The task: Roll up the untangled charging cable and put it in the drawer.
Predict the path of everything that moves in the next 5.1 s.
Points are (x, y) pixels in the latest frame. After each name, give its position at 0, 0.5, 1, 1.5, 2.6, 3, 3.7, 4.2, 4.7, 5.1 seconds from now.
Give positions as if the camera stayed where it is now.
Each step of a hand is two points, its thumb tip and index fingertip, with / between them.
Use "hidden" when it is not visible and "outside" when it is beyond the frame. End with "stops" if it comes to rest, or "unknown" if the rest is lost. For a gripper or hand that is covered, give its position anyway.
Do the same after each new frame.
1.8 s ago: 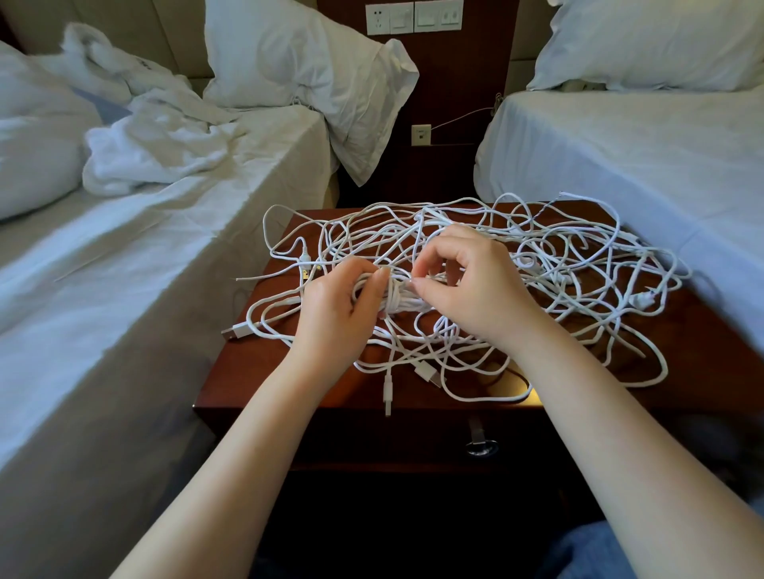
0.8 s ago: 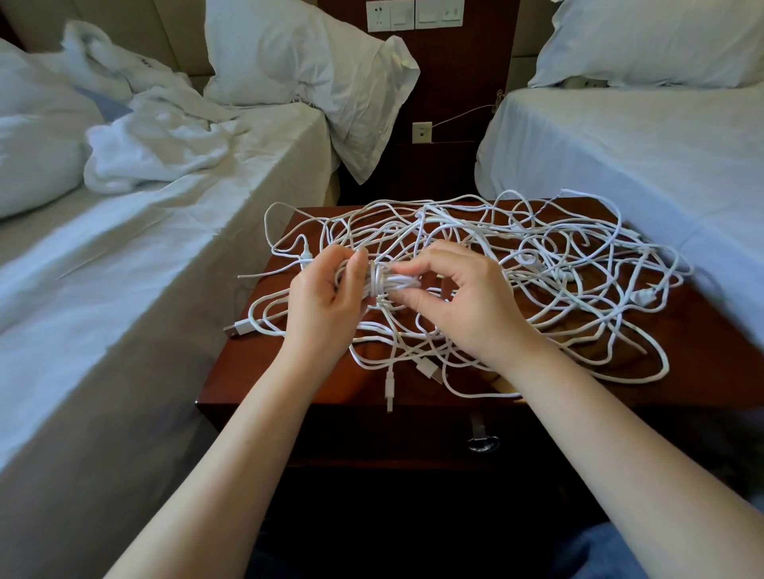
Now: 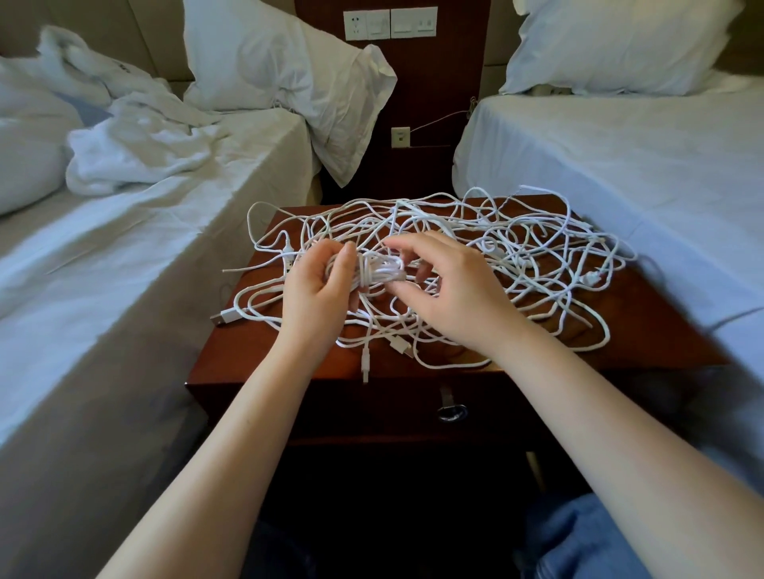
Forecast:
coiled white charging cable: (366, 269) (382, 314) (398, 357) (396, 365) (384, 414) (394, 408) (499, 384) (633, 424) (656, 495) (646, 481)
wooden nightstand drawer: (450, 408) (450, 408) (450, 408) (446, 409) (458, 479) (459, 499) stops
left hand: (347, 243)/(359, 265) (360, 288)/(371, 310) (378, 327)/(389, 356) (376, 335)/(387, 362) (364, 379)/(373, 408) (374, 375)/(385, 395) (478, 353)/(487, 371) (610, 406)/(610, 415) (645, 481)/(642, 483) (622, 460)/(621, 472)
right hand: (389, 278)/(383, 240) (434, 327)/(425, 300) (488, 396)/(498, 394) (438, 395)/(467, 440) (427, 473)/(434, 451) (415, 512)/(424, 491) (519, 397)/(505, 350) (653, 422)/(650, 412) (662, 431)/(647, 430) (670, 416)/(656, 409)

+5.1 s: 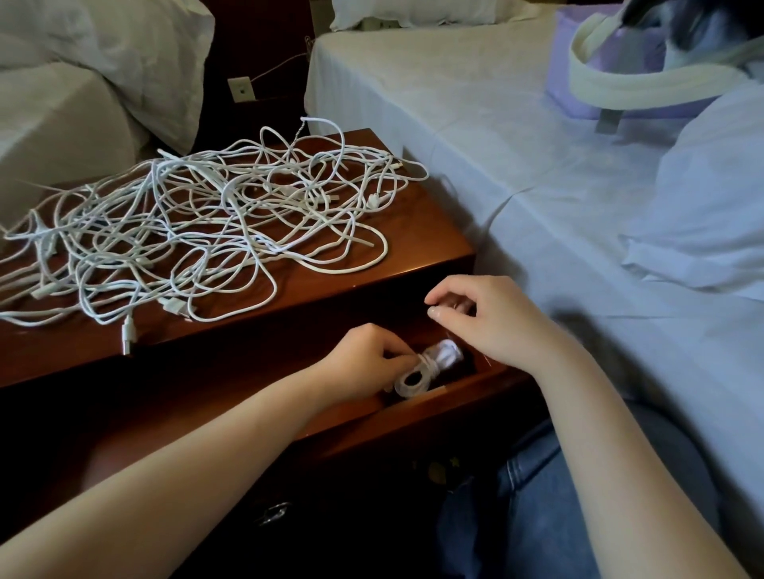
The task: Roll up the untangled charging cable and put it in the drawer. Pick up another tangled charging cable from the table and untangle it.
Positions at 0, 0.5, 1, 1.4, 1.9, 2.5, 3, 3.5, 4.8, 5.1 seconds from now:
coiled white charging cable: (430, 365) (450, 355) (442, 338) stops
long loose white charging cable: hidden hidden hidden hidden hidden (142, 235) (112, 241) (158, 232) (138, 239) (138, 237)
left hand: (413, 354)/(415, 365) (444, 361)/(437, 362) (393, 315)/(382, 333) (135, 227)/(152, 258) (105, 230)/(121, 256) (133, 239)/(84, 177) (57, 223)/(67, 255) (117, 230)/(129, 244) (119, 240)/(119, 254) (124, 241)/(122, 257)
right hand: (431, 306)/(423, 303) (436, 300)/(429, 302) (397, 298)/(391, 300) (217, 242)/(213, 244) (146, 270)/(169, 262) (139, 198)/(146, 212) (135, 238)/(172, 256) (170, 173)/(168, 197) (136, 218)/(146, 201) (145, 228)/(158, 239)

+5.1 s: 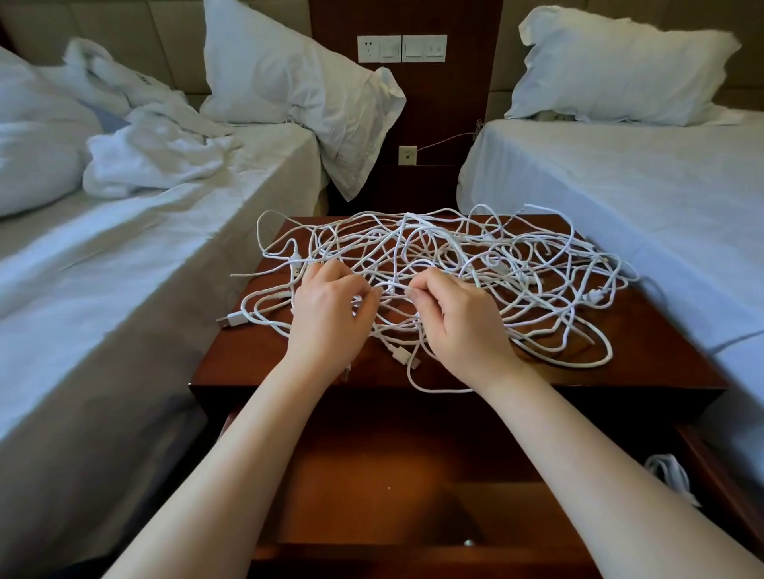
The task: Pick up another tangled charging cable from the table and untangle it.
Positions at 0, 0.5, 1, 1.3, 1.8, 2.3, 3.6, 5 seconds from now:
long loose white charging cable: (394, 288) (402, 279) (376, 295) (394, 275) (397, 278) (369, 292) (373, 309) (375, 259)
left hand: (377, 287)/(369, 298) (313, 259)/(311, 278) (357, 272)/(346, 304) (342, 267)/(336, 298) (336, 255)/(339, 296) (334, 263)/(333, 293) (311, 261)/(325, 270) (329, 266)/(331, 265)
right hand: (413, 284)/(412, 294) (501, 250)/(492, 261) (391, 290)/(395, 278) (438, 264)/(437, 283) (466, 265)/(459, 271) (378, 329)/(392, 318) (448, 282)/(440, 295) (414, 252)/(435, 307)

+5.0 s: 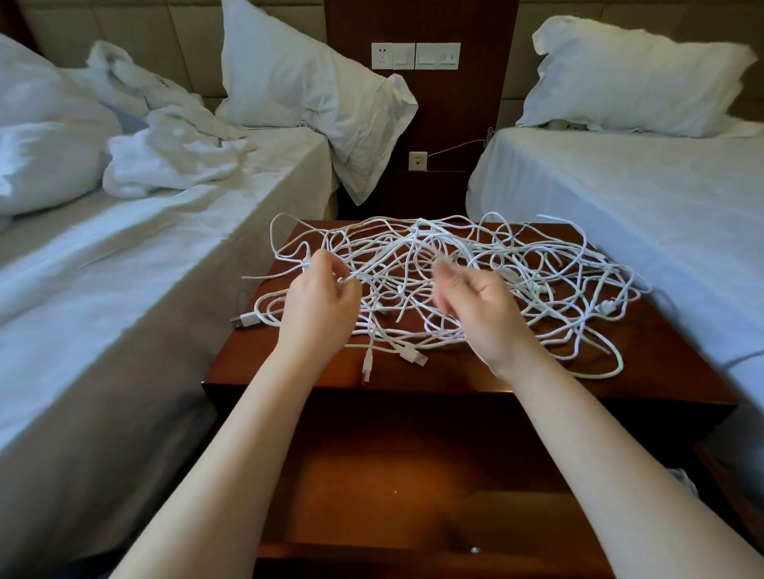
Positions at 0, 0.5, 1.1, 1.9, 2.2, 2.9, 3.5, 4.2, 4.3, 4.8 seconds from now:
long loose white charging cable: (388, 265) (403, 262) (411, 259) (425, 260) (428, 252) (359, 306) (412, 287) (404, 315) (391, 299) (345, 301)
left hand: (342, 270)/(344, 269) (327, 244)/(334, 273) (352, 254)/(348, 283) (384, 272)/(373, 305) (387, 273)/(372, 312) (339, 243)/(367, 266) (394, 270)/(402, 312) (440, 325)/(441, 352) (426, 301)/(425, 325) (326, 247)/(343, 256)
right hand: (428, 259)/(446, 314) (472, 285)/(483, 240) (489, 256)/(482, 270) (491, 251)/(480, 266) (507, 248)/(494, 267) (374, 338)/(376, 344) (425, 273)/(450, 282) (408, 332)/(399, 334) (399, 338)/(395, 346) (391, 318)/(391, 325)

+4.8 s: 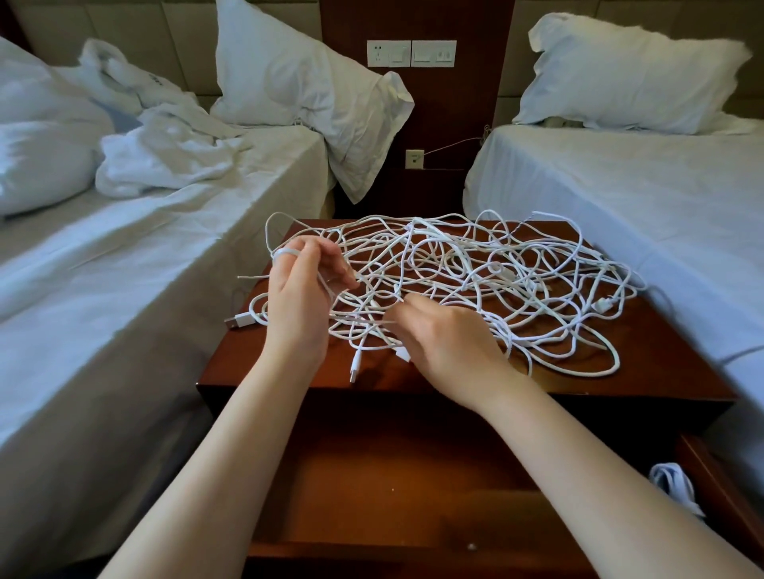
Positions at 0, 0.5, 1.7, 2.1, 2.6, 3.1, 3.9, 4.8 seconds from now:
long loose white charging cable: (340, 301) (392, 291) (359, 307) (342, 307) (393, 289) (402, 334) (333, 289) (392, 296)
left hand: (321, 247)/(338, 255) (367, 269)/(381, 301) (357, 246)/(356, 276) (310, 242)/(339, 270) (383, 274)/(375, 322) (431, 341)/(398, 361) (301, 228)/(323, 247) (385, 266)/(382, 323)
right hand: (387, 318)/(387, 325) (424, 275)/(425, 273) (369, 334)/(372, 337) (386, 318)/(399, 329) (419, 271)/(425, 270) (425, 268)/(428, 271) (381, 338)/(395, 347) (435, 266)/(429, 279)

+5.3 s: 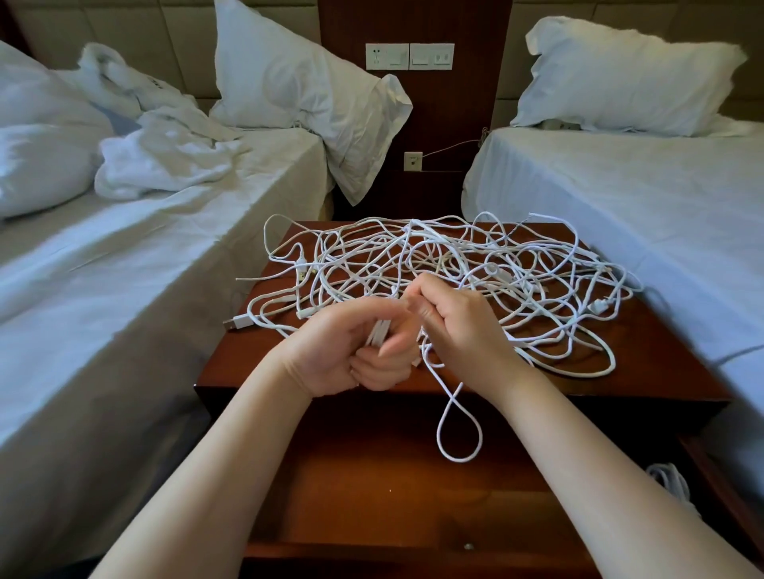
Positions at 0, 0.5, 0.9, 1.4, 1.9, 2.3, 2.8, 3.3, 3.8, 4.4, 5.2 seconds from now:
long loose white charging cable: (382, 331) (345, 300) (299, 289) (348, 291) (396, 330) (400, 343) (325, 280) (277, 268) (314, 275) (375, 291) (394, 321)
left hand: (421, 309)/(387, 351) (327, 243)/(328, 261) (263, 239)/(288, 248) (346, 266)/(340, 306) (427, 341)/(406, 368) (442, 339)/(425, 370) (325, 238)/(338, 259) (290, 240)/(318, 260) (340, 262)/(340, 306) (400, 275)/(382, 329) (438, 325)/(421, 354)
right hand: (405, 288)/(406, 309) (376, 348)/(385, 358) (385, 339)/(399, 353) (422, 290)/(416, 298) (440, 267)/(426, 261) (404, 317)/(400, 320) (396, 336)/(384, 344) (408, 316)/(392, 315) (416, 276)/(415, 295) (429, 263)/(441, 272) (409, 287)/(402, 307)

